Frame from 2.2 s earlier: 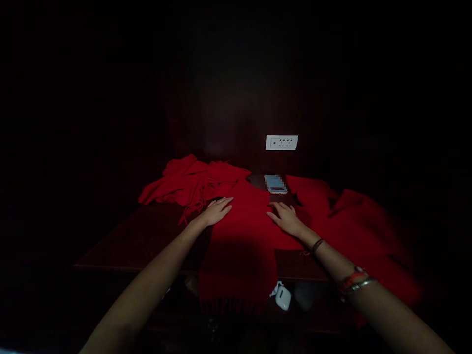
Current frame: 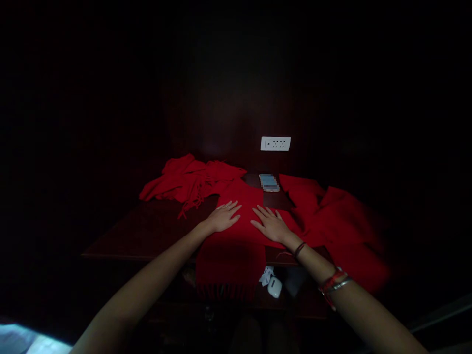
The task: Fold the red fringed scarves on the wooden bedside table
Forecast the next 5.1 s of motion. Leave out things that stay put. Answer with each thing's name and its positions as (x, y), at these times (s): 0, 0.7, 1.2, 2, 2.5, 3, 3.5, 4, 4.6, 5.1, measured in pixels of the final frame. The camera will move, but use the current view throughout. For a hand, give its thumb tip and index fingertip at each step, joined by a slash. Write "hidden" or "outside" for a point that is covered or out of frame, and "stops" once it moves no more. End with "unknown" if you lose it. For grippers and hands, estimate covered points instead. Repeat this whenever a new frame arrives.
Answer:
left hand: (240, 217)/(242, 206) (240, 214)/(238, 203) (238, 211)/(230, 201) (216, 204)/(216, 194) (223, 209)/(223, 202) (234, 205)/(236, 198) (237, 208)/(237, 197) unknown
right hand: (252, 222)/(253, 210) (251, 221)/(256, 207) (256, 210)/(259, 201) (260, 201)/(255, 194) (264, 206)/(254, 201) (263, 197)/(259, 194) (270, 202)/(272, 198) (270, 200)/(266, 191) (260, 219)/(267, 206) (262, 214)/(266, 205)

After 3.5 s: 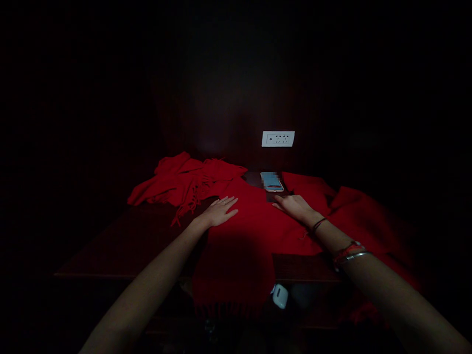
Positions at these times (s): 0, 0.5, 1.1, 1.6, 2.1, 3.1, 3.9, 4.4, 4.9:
red fringed scarf: (240, 234) (246, 236) (246, 239) (246, 239) (246, 239) (247, 238) (245, 236) (243, 235) (320, 231)
right hand: (275, 205)/(277, 200) (275, 203)/(271, 192) (264, 225)/(272, 209) (267, 219)/(270, 208) (255, 217)/(256, 205) (260, 218)/(266, 211) unknown

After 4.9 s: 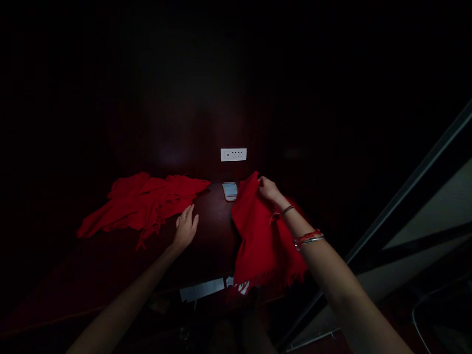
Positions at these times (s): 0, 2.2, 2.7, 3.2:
red fringed scarf: (258, 228) (220, 233) (234, 236) (218, 237)
left hand: (197, 216)/(196, 205) (171, 208)/(174, 207) (207, 224)/(206, 215) (183, 206)/(187, 207)

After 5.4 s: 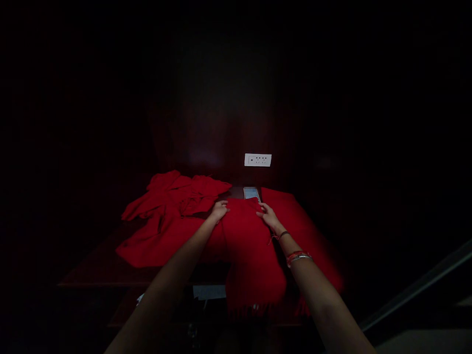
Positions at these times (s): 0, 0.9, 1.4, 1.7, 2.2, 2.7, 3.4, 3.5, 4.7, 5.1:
red fringed scarf: (246, 240) (244, 246) (240, 247) stops
left hand: (229, 209)/(228, 200) (221, 228)/(218, 219) (214, 229)/(213, 218) (214, 231)/(212, 221) (213, 234)/(206, 222) (214, 248)/(211, 228) (211, 255)/(218, 255) (217, 248)/(220, 247) (213, 248)/(214, 230) (212, 249)/(214, 229)
right hand: (257, 212)/(257, 205) (251, 224)/(251, 217) (223, 227)/(229, 224) (226, 221)/(227, 221) (220, 230)/(224, 222) (228, 242)/(231, 228) (234, 243)/(235, 231) (231, 242)/(235, 233) (233, 254)/(230, 240) (236, 254)/(231, 240)

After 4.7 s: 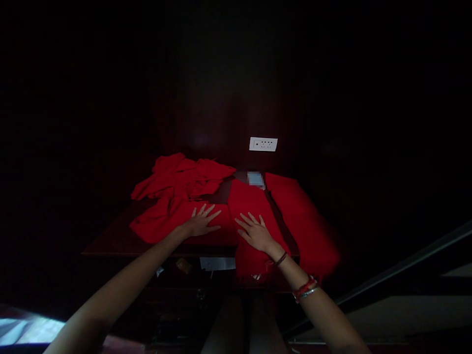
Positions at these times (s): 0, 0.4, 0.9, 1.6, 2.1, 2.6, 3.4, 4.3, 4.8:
red fringed scarf: (243, 227) (243, 227) (243, 227) (243, 227) (248, 225) (250, 226) stops
left hand: (220, 227)/(220, 211) (219, 227)/(220, 210) (226, 239)/(225, 216) (237, 216)/(235, 203) (235, 213)/(232, 202) (236, 211)/(233, 200) (224, 211)/(224, 203) (225, 212)/(225, 202) (240, 217)/(236, 206)
right hand: (239, 232)/(236, 220) (241, 232)/(237, 220) (246, 227)/(248, 214) (249, 218)/(253, 206) (266, 210)/(270, 201) (266, 211)/(273, 199) (235, 221)/(242, 206) (242, 214)/(243, 207) (265, 215)/(271, 206)

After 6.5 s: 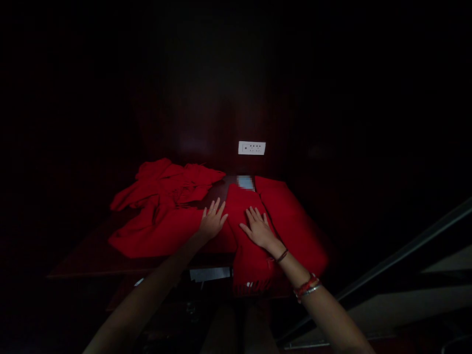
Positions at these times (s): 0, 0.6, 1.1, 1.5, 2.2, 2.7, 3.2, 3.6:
red fringed scarf: (242, 234) (242, 234) (242, 234) (242, 234) (227, 231) (221, 230) (241, 231) (239, 233)
left hand: (226, 216)/(225, 204) (220, 223)/(218, 212) (233, 225)/(237, 213) (225, 229)/(226, 213) (148, 212)/(140, 207) (197, 190)/(202, 188) (205, 216)/(208, 207) (203, 209)/(202, 200)
right hand: (241, 225)/(246, 211) (228, 224)/(229, 213) (248, 228)/(249, 215) (239, 230)/(243, 214) (206, 227)/(209, 215) (214, 197)/(214, 189) (252, 188)/(252, 189) (231, 205)/(228, 191)

